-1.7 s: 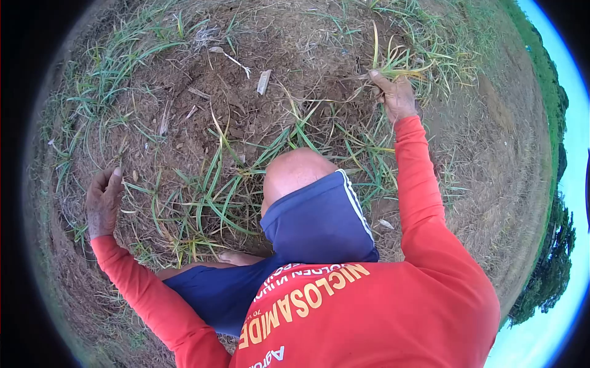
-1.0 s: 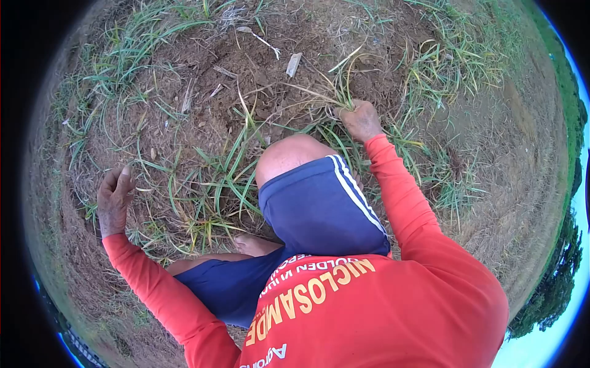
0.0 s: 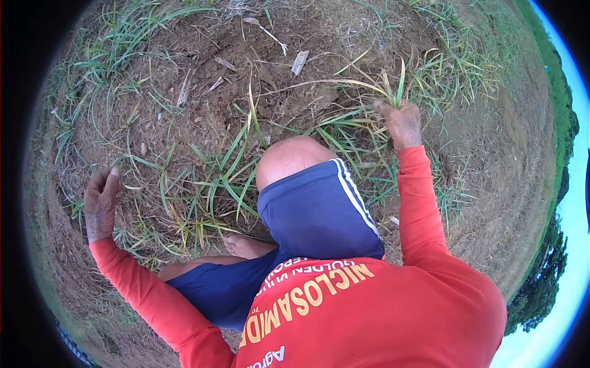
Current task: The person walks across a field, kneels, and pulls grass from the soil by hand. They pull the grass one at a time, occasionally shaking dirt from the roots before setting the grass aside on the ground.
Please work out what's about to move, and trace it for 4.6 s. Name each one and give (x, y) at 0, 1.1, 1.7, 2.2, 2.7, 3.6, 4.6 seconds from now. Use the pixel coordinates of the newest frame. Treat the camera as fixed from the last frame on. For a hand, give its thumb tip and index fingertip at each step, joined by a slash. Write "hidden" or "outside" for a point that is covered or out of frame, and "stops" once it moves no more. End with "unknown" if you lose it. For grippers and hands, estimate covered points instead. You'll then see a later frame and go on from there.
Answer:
yellow-green grass bunch: (395, 96) (420, 84) (505, 158) (450, 172) stops
long-bladed grass tuft: (318, 127) (318, 127) (318, 127) (349, 121) (345, 123) (438, 93) (345, 138)
left hand: (114, 169)/(116, 171) (119, 157)/(121, 160) (124, 146)/(125, 147) (116, 171)/(118, 174) (114, 172)/(115, 172) (115, 169)/(116, 172) (118, 175)/(118, 175)
right hand: (375, 103)/(375, 107) (406, 87)/(399, 89) (491, 153)/(492, 153) (326, 130)/(334, 120) (333, 125)/(339, 128) (399, 89)/(398, 91) (324, 127)/(331, 132)

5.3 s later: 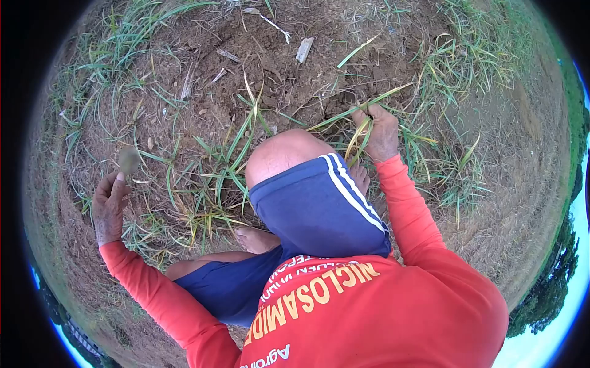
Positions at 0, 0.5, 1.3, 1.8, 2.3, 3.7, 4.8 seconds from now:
long-bladed grass tuft: (365, 121) (430, 43) hidden hidden hidden hidden hidden
large grass bunch with roots: (229, 166) (229, 166) (229, 166) (247, 152) (250, 154) (264, 90) (215, 171)
left hand: (120, 176)/(122, 176) (127, 145)/(129, 145) (154, 59)/(157, 62) (93, 105)/(103, 105) (79, 105)/(84, 97) (165, 90)/(167, 75) (88, 106)/(94, 99)
right hand: (356, 110)/(362, 115) (407, 47)/(406, 51) (473, 173)/(474, 177) (264, 142)/(283, 143) (272, 148)/(283, 145) (287, 59)/(292, 64) (236, 168)/(228, 153)

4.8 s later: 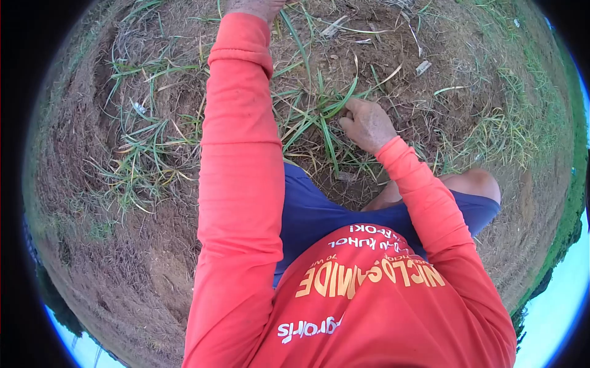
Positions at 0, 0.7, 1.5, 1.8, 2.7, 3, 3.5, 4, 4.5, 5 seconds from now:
large grass bunch with roots: (337, 109) (301, 124) (315, 133) (324, 130) (485, 74) (452, 65) (461, 73) (474, 75) (487, 90) (371, 55)
grass tuft with soil clump: hidden hidden hidden hidden (279, 115) (298, 125) (312, 140) (291, 100) (396, 79) hidden
left hand: outside outside outside outside (315, 48)/(293, 57) (325, 85)/(294, 88) (338, 101)/(320, 105) (319, 62)/(307, 62) (401, 43)/(390, 40) (368, 30)/(362, 32)
right hand: (345, 119)/(343, 102) (320, 121)/(322, 118) (346, 124)/(348, 118) (355, 119)/(357, 113) (442, 66)/(441, 68) (419, 68)/(418, 70) (428, 71)/(422, 73) (443, 75)/(436, 74) (461, 73)/(451, 66) (421, 72)/(417, 65)

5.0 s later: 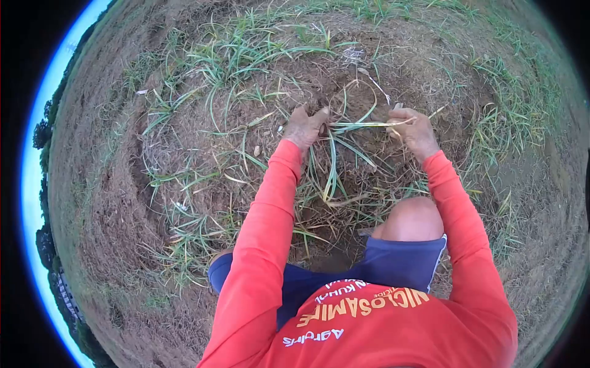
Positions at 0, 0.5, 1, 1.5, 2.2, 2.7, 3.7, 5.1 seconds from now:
large grass bunch with roots: (332, 138) (241, 152) (188, 184) (188, 189) (175, 192) (175, 195) (169, 199) (195, 191)
left hand: (327, 112)/(325, 114) (214, 123)/(225, 130) (160, 139)/(168, 143) (172, 142)/(176, 143) (154, 149)/(160, 153) (151, 152)/(159, 153) (144, 157)/(151, 158) (174, 146)/(188, 151)
right hand: (387, 125)/(384, 118) (261, 112)/(269, 98) (261, 102)/(266, 96) (263, 77)/(269, 75) (270, 106)/(277, 101) (268, 99)/(276, 90) (250, 130)/(255, 123) (225, 105)/(233, 103)

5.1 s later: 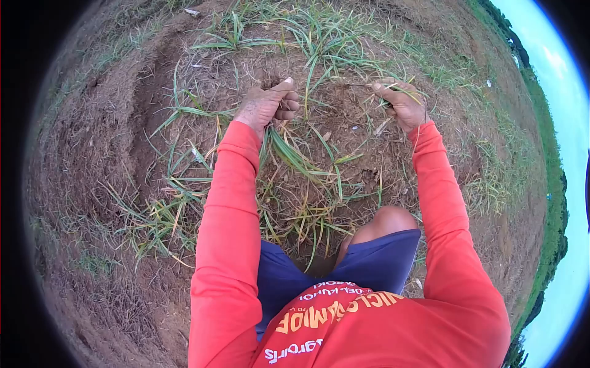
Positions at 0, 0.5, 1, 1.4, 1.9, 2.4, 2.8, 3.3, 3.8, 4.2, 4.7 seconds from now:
large grass bunch with roots: (278, 143) (267, 127) (255, 131) (249, 129) (252, 131) (260, 135) (288, 147) (358, 160) (390, 165) (487, 225) (457, 259)
thin green grass tuft: (336, 166) (336, 166) (336, 179) (335, 177) (354, 154) (405, 117) (407, 120) (363, 140) (399, 133) (497, 217) hidden
left hand: (295, 81)/(294, 97) (269, 64)/(269, 68) (257, 67)/(255, 69) (248, 70)/(245, 71) (254, 69)/(250, 71) (271, 79)/(265, 84) (312, 92)/(305, 99) (374, 116)/(381, 118) (335, 107)/(328, 108) (288, 113)/(277, 102) (285, 121)/(279, 108)
right hand: (375, 87)/(372, 89) (343, 159)/(340, 146) (335, 173)/(336, 167) (341, 172)/(342, 168) (353, 155)/(353, 153) (400, 122)/(403, 120) (407, 121)/(408, 118) (368, 140)/(366, 132) (406, 140)/(407, 140) (495, 219)/(498, 217) (439, 237)/(438, 237)

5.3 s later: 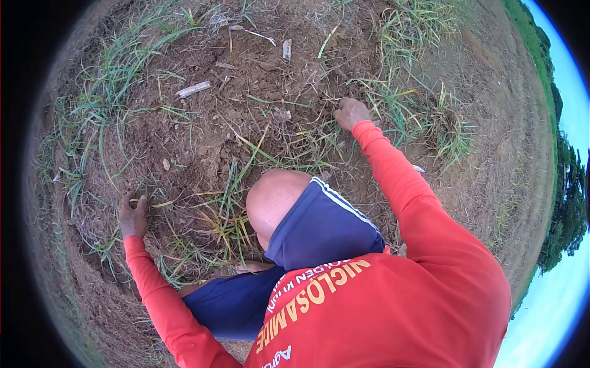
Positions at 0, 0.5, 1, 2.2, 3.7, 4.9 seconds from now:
left hand: (142, 198)/(132, 192) (142, 201)/(132, 195) (143, 204)/(131, 199) (139, 200)/(135, 202) (145, 202)/(139, 203) (109, 216)/(112, 207)
right hand: (337, 112)/(343, 108) (339, 109)/(344, 109) (345, 111)/(353, 111) (312, 33)/(318, 37) (255, 125)/(256, 122) (238, 191)/(229, 187)

